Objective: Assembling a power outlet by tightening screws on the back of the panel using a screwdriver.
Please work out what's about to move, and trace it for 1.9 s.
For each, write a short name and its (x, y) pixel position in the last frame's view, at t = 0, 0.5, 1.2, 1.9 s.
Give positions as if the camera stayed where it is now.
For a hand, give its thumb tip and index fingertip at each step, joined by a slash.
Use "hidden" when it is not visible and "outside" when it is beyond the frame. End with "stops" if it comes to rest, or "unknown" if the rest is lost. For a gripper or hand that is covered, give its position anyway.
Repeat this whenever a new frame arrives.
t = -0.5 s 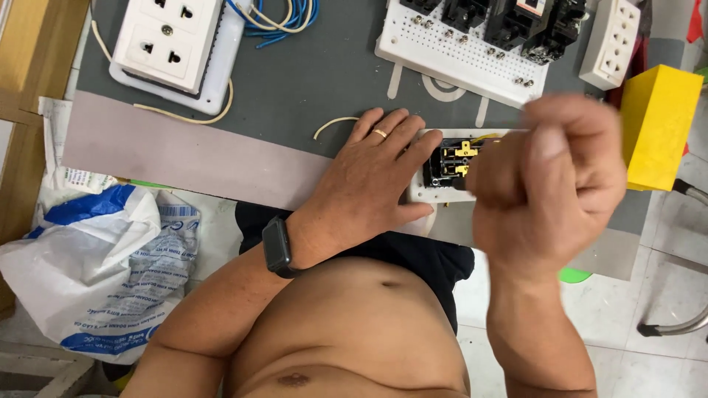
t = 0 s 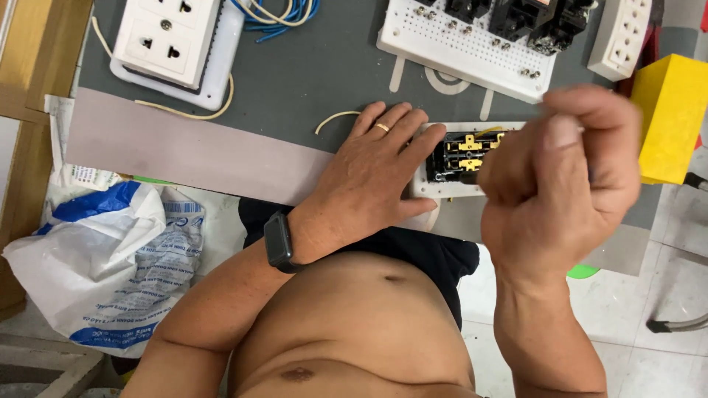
right hand: (556, 125)/(544, 101) (608, 153)/(550, 191) (667, 114)/(561, 159) (562, 180)/(521, 207)

